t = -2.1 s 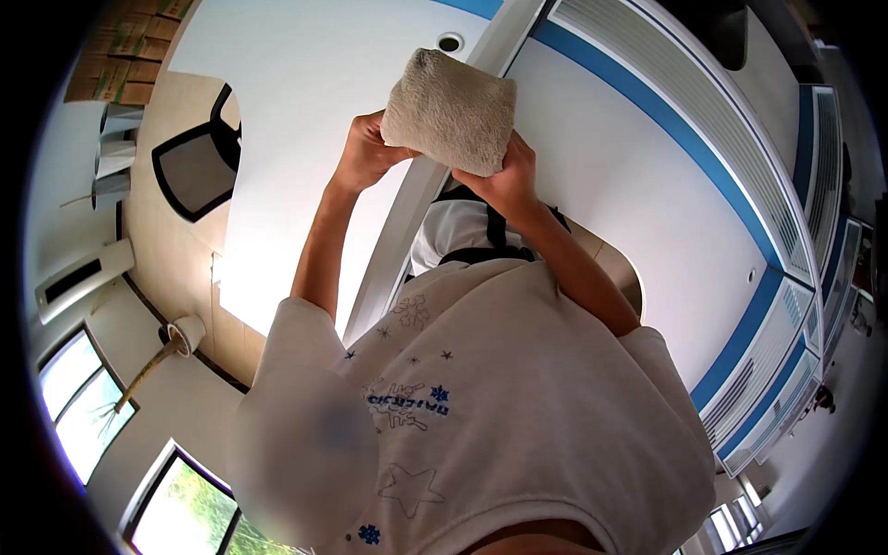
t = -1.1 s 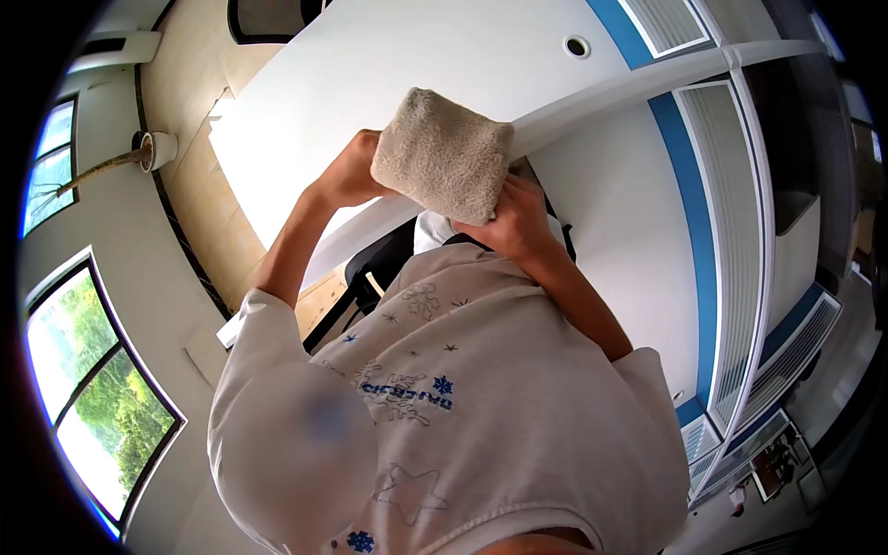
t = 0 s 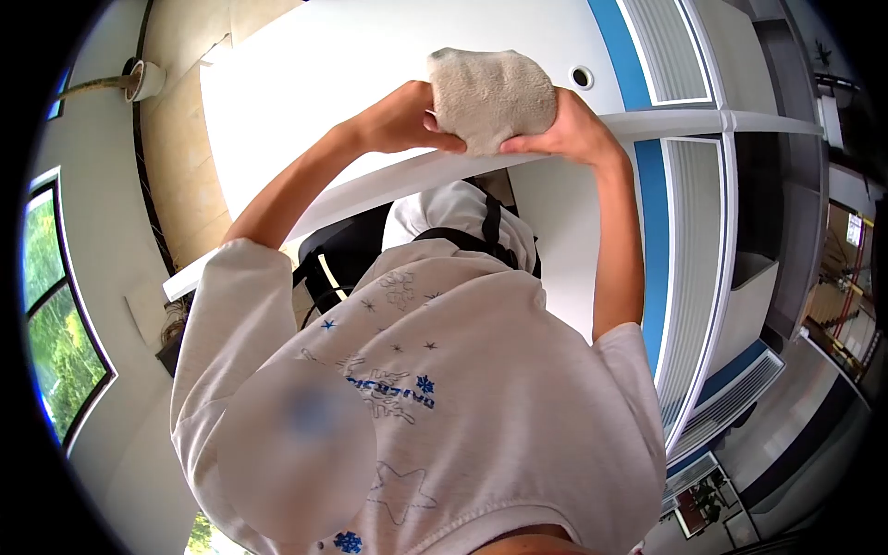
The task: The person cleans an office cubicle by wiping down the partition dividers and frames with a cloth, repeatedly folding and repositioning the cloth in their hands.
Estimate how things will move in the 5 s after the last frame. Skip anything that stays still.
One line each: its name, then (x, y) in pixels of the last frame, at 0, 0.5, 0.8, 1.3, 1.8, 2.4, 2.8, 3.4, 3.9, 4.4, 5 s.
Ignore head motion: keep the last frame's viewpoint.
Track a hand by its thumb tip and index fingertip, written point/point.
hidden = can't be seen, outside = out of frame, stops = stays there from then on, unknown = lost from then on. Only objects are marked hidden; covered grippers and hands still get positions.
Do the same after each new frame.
beige cleaning cloth: (490, 99) (489, 97) (513, 88) (531, 83) (518, 86) (527, 84) (458, 107) (655, 141) (605, 151) (596, 147) (669, 124)
left hand: (460, 152)/(465, 122) (459, 147)/(466, 117) (476, 141)/(485, 111) (487, 139)/(492, 113) (474, 144)/(476, 113) (485, 136)/(487, 110) (415, 162)/(421, 131) (620, 174)/(640, 137) (644, 94)/(629, 98) (586, 100)/(593, 81) (699, 100)/(677, 103)
right hand: (509, 152)/(517, 95) (506, 145)/(514, 95) (524, 136)/(525, 92) (537, 121)/(540, 89) (531, 124)/(540, 90) (537, 119)/(544, 93) (471, 152)/(495, 119) (657, 168)/(667, 139) (601, 190)/(619, 150) (623, 178)/(604, 165) (711, 148)/(689, 145)

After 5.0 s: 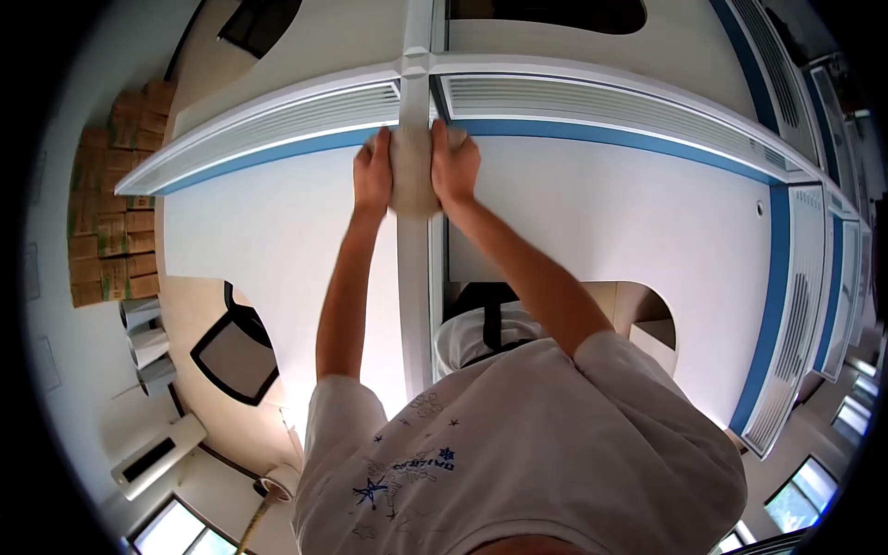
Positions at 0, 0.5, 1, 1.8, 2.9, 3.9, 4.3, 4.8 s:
beige cleaning cloth: (413, 169) (414, 135) (415, 134) (412, 137) (422, 328) (418, 370) (428, 457) (436, 540)
left hand: (382, 128)/(394, 141) (374, 109)/(375, 130) (385, 85)/(402, 98) (370, 104)/(368, 123) (365, 309)/(376, 299) (427, 343)/(390, 351) (443, 450)/(406, 456) (445, 531)/(412, 540)
right hand: (437, 120)/(440, 137) (443, 97)/(461, 100) (448, 96)/(431, 121) (430, 98)/(451, 118) (426, 339)/(431, 308) (444, 197)/(436, 201) (397, 308)/(404, 285) (395, 309)/(402, 289)

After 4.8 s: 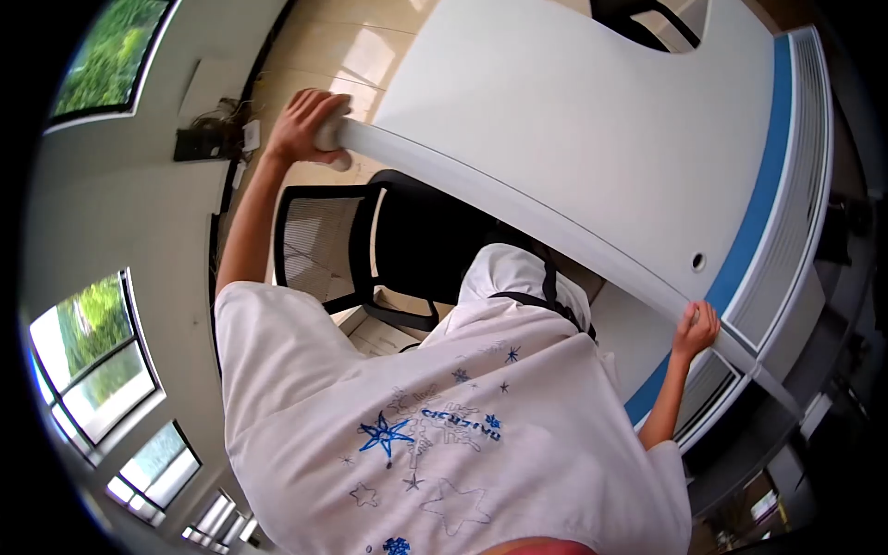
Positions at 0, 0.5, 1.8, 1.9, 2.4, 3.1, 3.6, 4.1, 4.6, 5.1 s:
beige cleaning cloth: (332, 133) (337, 133) (631, 294) (643, 322) (688, 353) (689, 317) (712, 377) (723, 341) (729, 345) (721, 340)
left hand: (343, 149)/(345, 95) (342, 143)/(348, 95) (650, 289)/(651, 265) (673, 306)/(674, 283) (720, 350)/(728, 324) (724, 299)/(706, 296) (741, 380)/(747, 364) (749, 342)/(741, 319) (756, 342)/(742, 328) (747, 337)/(733, 328)
right hand: (693, 302)/(694, 307) (699, 303)/(696, 307) (658, 373)/(648, 367) (650, 387)/(638, 381) (648, 387)/(642, 381) (685, 343)/(672, 317) (703, 395)/(697, 383) (730, 369)/(718, 356) (739, 375)/(726, 362) (734, 370)/(725, 356)

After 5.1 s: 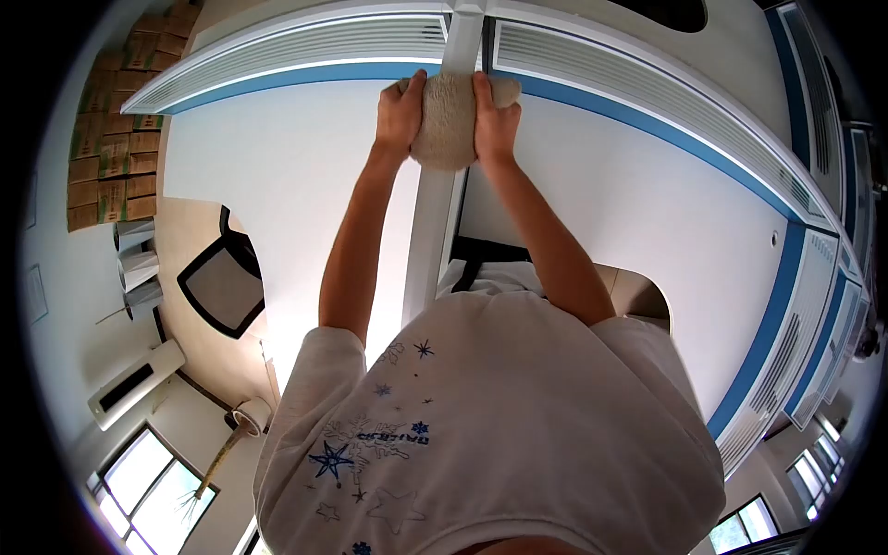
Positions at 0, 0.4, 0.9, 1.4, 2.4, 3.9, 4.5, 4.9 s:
beige cleaning cloth: (448, 121) (451, 152) (457, 88) (453, 118) (462, 69) (457, 88) (446, 140) (449, 108)
left hand: (421, 74)/(429, 96) (447, 113)/(422, 112) (445, 51)/(435, 62) (445, 72)/(443, 77) (446, 29)/(458, 38) (442, 46)/(450, 57) (415, 87)/(435, 100) (413, 72)/(431, 80)
right hand: (476, 75)/(471, 90) (476, 116)/(474, 131) (470, 50)/(478, 64) (472, 80)/(475, 91) (483, 31)/(489, 52) (481, 50)/(479, 63) (469, 102)/(466, 111) (465, 77)/(468, 84)

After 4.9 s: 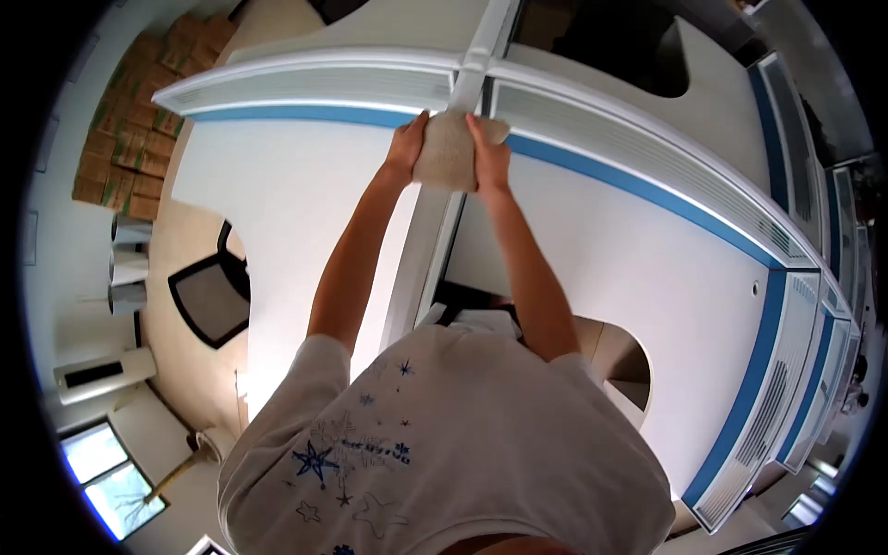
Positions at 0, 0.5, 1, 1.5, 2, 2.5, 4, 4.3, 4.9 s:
beige cleaning cloth: (448, 150) (448, 173) (443, 164) (450, 150) (436, 193) (437, 191) (442, 165) (446, 167) (447, 175)
left hand: (422, 115)/(436, 126) (419, 128)/(417, 131) (437, 115)/(437, 127) (426, 112)/(437, 118) (404, 153)/(418, 151) (415, 144)/(430, 148) (411, 124)/(422, 134) (410, 123)/(416, 124) (425, 115)/(430, 129)
right hand: (464, 122)/(467, 132) (470, 146)/(485, 151) (460, 122)/(464, 137) (465, 118)/(477, 135) (483, 156)/(460, 171) (477, 144)/(460, 160) (480, 131)/(476, 144) (482, 143)/(481, 150) (478, 133)/(471, 151)

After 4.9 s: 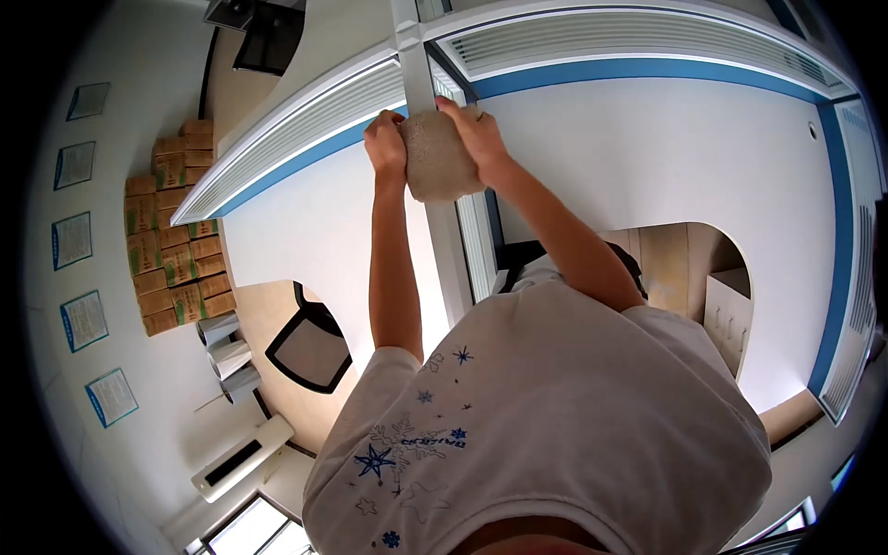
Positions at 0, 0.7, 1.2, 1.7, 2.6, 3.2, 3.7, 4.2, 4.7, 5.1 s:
beige cleaning cloth: (440, 155) (431, 125) (434, 162) (441, 155) (431, 125) (439, 161) (451, 247) (434, 137) (436, 143) (441, 187)
left hand: (388, 114)/(402, 123) (392, 89)/(396, 97) (389, 115)/(401, 129) (394, 118)/(407, 128) (385, 83)/(394, 103) (388, 124)/(403, 136) (397, 193)/(408, 209) (386, 91)/(395, 103) (385, 102)/(398, 110) (389, 133)/(400, 145)
right hand: (441, 103)/(452, 120) (441, 80)/(450, 91) (446, 108)/(451, 122) (454, 106)/(455, 124) (444, 79)/(445, 95) (454, 114)/(458, 132) (461, 187)/(467, 210) (447, 88)/(448, 105) (455, 97)/(460, 111) (458, 130)/(462, 147)

